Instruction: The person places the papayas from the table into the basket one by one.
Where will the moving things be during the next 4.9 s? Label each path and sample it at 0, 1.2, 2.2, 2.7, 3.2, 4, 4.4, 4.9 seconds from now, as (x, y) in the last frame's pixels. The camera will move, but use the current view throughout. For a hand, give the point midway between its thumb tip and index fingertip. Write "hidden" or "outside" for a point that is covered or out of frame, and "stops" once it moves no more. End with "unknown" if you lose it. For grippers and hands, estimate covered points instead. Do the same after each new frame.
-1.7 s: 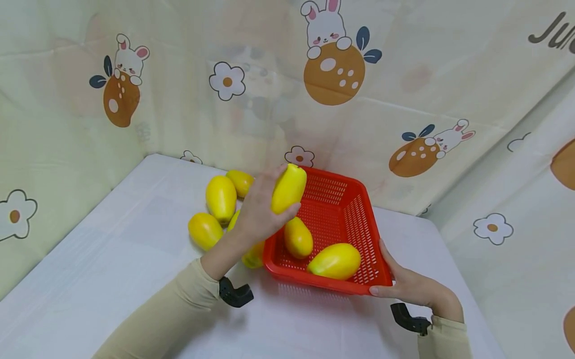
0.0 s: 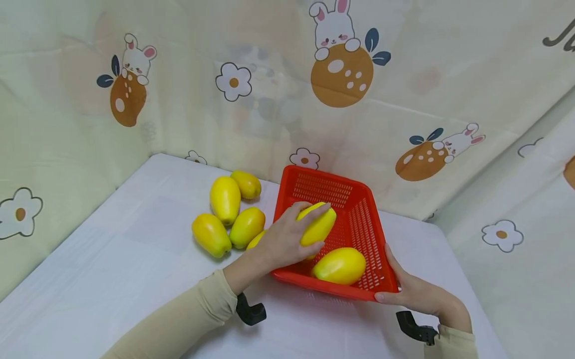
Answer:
long yellow papaya: (316, 225) (318, 241) stops
plump yellow papaya: (211, 235) (211, 235) (211, 235) (211, 235) (213, 241) (212, 244) (201, 241) (182, 219)
left hand: (334, 224) (323, 231) (254, 167) (212, 162) (230, 179) (236, 206) (229, 207) (205, 192)

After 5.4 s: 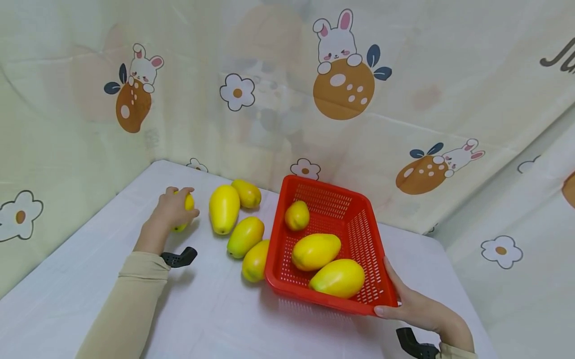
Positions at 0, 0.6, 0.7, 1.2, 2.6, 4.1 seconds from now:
plump yellow papaya: (181, 211) (178, 199) (178, 198) (182, 198) (167, 182) (238, 186)
left hand: (207, 200) (200, 192) (200, 192) (203, 194) (171, 167) (243, 169)

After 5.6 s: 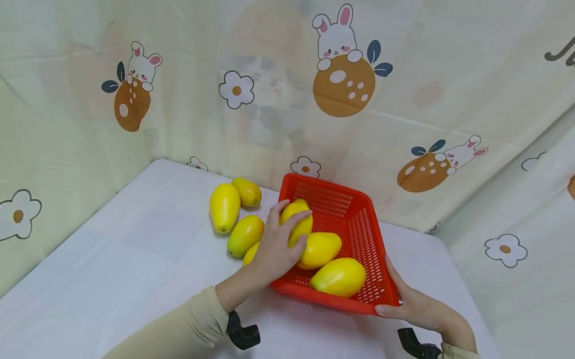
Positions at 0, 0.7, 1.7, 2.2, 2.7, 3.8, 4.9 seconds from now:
plump yellow papaya: (296, 223) (300, 235) (305, 257) (299, 266) stops
left hand: (317, 223) (323, 236) (328, 259) (327, 263) (312, 228) (273, 208) (278, 224)

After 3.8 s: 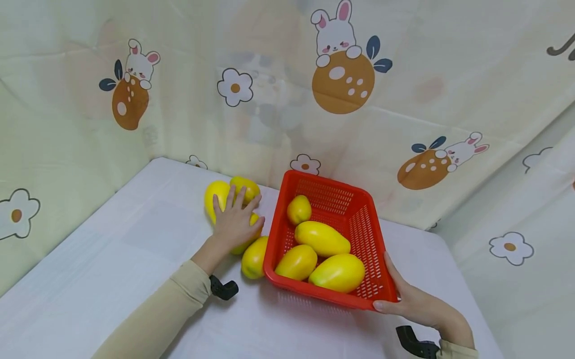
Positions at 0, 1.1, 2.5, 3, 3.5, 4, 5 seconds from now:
yellow-green papaya with orange blush: (244, 233) (246, 233) (247, 233) (248, 233) (248, 232) (248, 220) (250, 203)
left hand: (273, 206) (277, 223) (276, 225) (275, 224) (275, 224) (276, 213) (268, 187)

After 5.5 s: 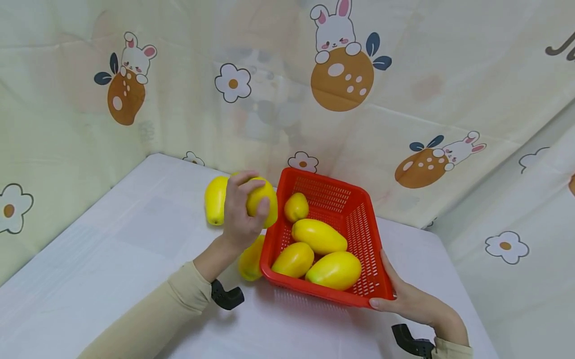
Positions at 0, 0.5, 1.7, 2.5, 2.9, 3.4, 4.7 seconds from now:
plump yellow papaya: (294, 260) (294, 260) (298, 259) (309, 249) (308, 250) (309, 249) (311, 247)
yellow-green papaya with orange blush: (261, 202) (289, 229) (292, 243) (290, 243) (289, 248) (292, 252) (290, 256)
left hand: (276, 191) (310, 226) (320, 246) (318, 242) (317, 249) (317, 258) (310, 268)

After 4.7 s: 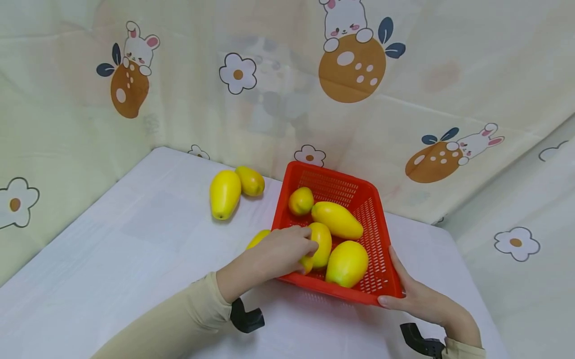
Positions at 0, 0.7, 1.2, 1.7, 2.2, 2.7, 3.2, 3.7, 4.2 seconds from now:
left hand: (316, 265) (315, 261) (318, 248) (296, 180) (245, 157) (241, 169) (249, 178) (253, 186) (251, 187)

